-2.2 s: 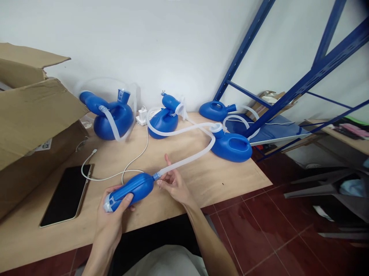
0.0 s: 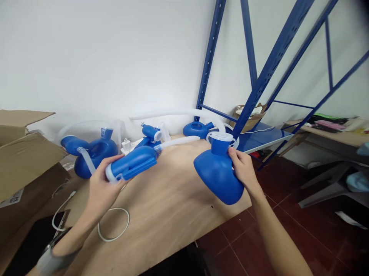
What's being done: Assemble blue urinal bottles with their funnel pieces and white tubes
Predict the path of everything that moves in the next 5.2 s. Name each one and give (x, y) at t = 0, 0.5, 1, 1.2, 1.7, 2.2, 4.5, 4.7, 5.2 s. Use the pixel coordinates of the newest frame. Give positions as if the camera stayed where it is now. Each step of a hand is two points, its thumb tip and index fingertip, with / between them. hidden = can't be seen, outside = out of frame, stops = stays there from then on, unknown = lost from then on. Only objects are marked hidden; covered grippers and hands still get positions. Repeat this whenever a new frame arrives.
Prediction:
blue urinal bottle: (219, 173) (206, 150) (223, 162) (230, 167) (268, 185) (247, 184) (196, 201) (199, 197) (212, 185)
blue funnel piece: (133, 164) (158, 141) (182, 140) (176, 143) (159, 144) (164, 147) (129, 154) (133, 162) (136, 170)
white corrugated tube: (173, 115) (157, 104) (182, 90) (185, 99) (206, 118) (202, 104) (128, 234) (128, 232) (128, 238)
left hand: (134, 171)/(123, 159) (161, 142)/(153, 138) (181, 145)/(176, 136) (174, 147)/(170, 137) (156, 149)/(155, 137) (160, 150)/(161, 140) (129, 137)/(130, 145) (138, 150)/(139, 154) (136, 161)/(132, 159)
right hand: (229, 147)/(228, 161) (205, 127)/(206, 139) unknown

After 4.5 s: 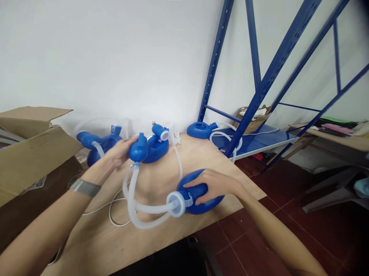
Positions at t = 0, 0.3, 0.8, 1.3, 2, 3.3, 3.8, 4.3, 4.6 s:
blue urinal bottle: (200, 193) (203, 190) (215, 180) (215, 180) (215, 180) (215, 180) (215, 180) (215, 180) (225, 188)
blue funnel piece: (138, 149) (141, 157) (143, 165) (146, 168) (162, 163) (117, 174) (128, 162) (133, 159) (102, 174)
white corrugated tube: (138, 219) (137, 218) (135, 226) (129, 210) (133, 187) (167, 143) (175, 135) (179, 134) (177, 145)
left hand: (140, 133)/(139, 140) (145, 146)/(146, 150) (143, 157)/(140, 155) (138, 164)/(133, 165) (141, 159)/(149, 165) (138, 137)/(138, 141) (152, 126)/(152, 130) (154, 119)/(154, 124) (139, 131)/(134, 138)
right hand: (195, 206)/(182, 188) (194, 195)/(184, 178) (170, 203)/(161, 169) (140, 219)/(134, 196) (153, 189)/(144, 180) unknown

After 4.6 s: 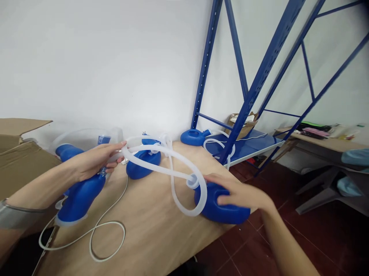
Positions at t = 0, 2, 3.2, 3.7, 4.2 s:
blue urinal bottle: (222, 203) (225, 220) (170, 230) (167, 225) (166, 225)
blue funnel piece: (81, 199) (51, 224) (193, 190) (176, 189) (173, 191)
white corrugated tube: (170, 157) (69, 40) (133, 144) (134, 151) (138, 143)
left hand: (128, 143)/(122, 151) outside (134, 165)/(146, 170) (135, 168)/(137, 175) (128, 162)/(127, 172)
right hand: (212, 195)/(200, 171) (222, 176)/(228, 190) (199, 183)/(179, 180) (196, 183)/(183, 185) (192, 187)/(184, 177)

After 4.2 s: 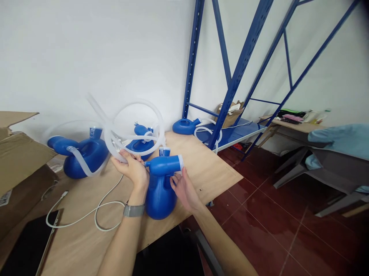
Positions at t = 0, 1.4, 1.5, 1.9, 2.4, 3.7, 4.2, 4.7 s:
blue urinal bottle: (161, 195) (193, 180) (193, 174) (186, 153) (181, 143) stops
blue funnel piece: (165, 166) (209, 162) (206, 156) (193, 136) (186, 128) stops
white corrugated tube: (131, 129) (209, 123) (199, 115) (176, 113) (172, 110) stops
blue urinal bottle: (140, 148) (140, 148) (140, 148) (142, 148) (138, 158) (136, 208) (141, 204) (140, 203)
blue funnel piece: (142, 130) (142, 130) (142, 130) (144, 130) (142, 135) (135, 170) stops
white corrugated tube: (159, 134) (159, 134) (159, 134) (160, 132) (157, 139) (149, 154) (147, 154) (143, 153)
white plastic ring: (149, 136) (149, 136) (149, 136) (149, 136) (151, 140) (152, 170) (152, 168) (160, 167)
left hand: (123, 146)/(124, 156) (195, 134)/(190, 131) (191, 129)/(185, 127) (148, 132)/(141, 139) (136, 148)/(135, 143) (138, 179)/(134, 162) stops
right hand: (182, 165)/(176, 160) (200, 183)/(223, 173) (197, 176)/(220, 167) (187, 150)/(201, 143) (183, 142)/(196, 134) (166, 169)/(167, 157) (164, 167)/(161, 158) (167, 163)/(163, 175)

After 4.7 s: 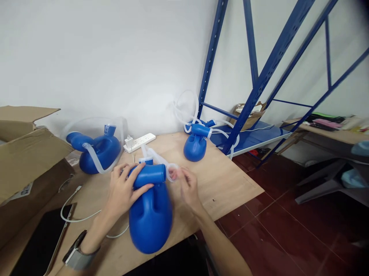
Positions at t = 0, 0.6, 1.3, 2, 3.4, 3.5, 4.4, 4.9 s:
blue urinal bottle: (150, 215) (153, 213) (153, 213) (153, 213) (145, 215) (145, 210) (143, 208) (145, 205)
blue funnel piece: (148, 175) (150, 175) (157, 175) (162, 173) (184, 149) (214, 130) (181, 168) (181, 168)
white corrugated tube: (155, 156) (156, 155) (151, 155) (153, 154) (161, 161) (162, 156) (147, 155) (149, 153)
white plastic ring: (172, 172) (179, 177) (183, 178) (183, 178) (183, 178) (183, 178) hidden hidden
left hand: (150, 182)/(144, 163) (145, 183)/(136, 154) (137, 169)/(136, 164) (130, 176)/(132, 174) (158, 159)/(148, 169) (158, 158)/(150, 167) (140, 159)/(141, 153) (144, 163)/(147, 154)
right hand: (180, 169)/(175, 182) (169, 174)/(164, 164) (157, 180)/(168, 161) (173, 170)/(175, 159) (189, 154)/(197, 128) (217, 142)/(219, 118) (148, 159)/(144, 152) (146, 163)/(143, 149)

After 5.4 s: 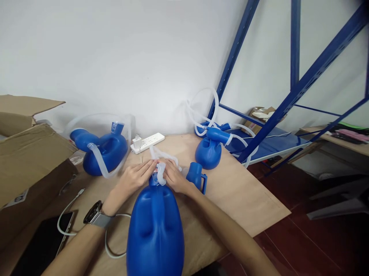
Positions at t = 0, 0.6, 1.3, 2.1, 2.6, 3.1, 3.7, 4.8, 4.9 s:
blue urinal bottle: (155, 232) (158, 222) (159, 223) (157, 224) (156, 225) (156, 224) (156, 225) (169, 221) (170, 223)
white corrugated tube: (163, 161) (160, 157) (160, 157) (156, 158) (152, 155) (160, 150) (173, 150) stops
left hand: (148, 171)/(159, 164) (145, 171)/(159, 166) (150, 172)/(162, 166) (141, 145)/(145, 152) (121, 133)/(130, 142) (137, 135)/(143, 144) (144, 175)/(142, 169) (163, 165)/(153, 169) (164, 164)/(153, 169)
right hand: (158, 170)/(151, 163) (155, 186)/(158, 166) (159, 175)/(158, 172) unknown

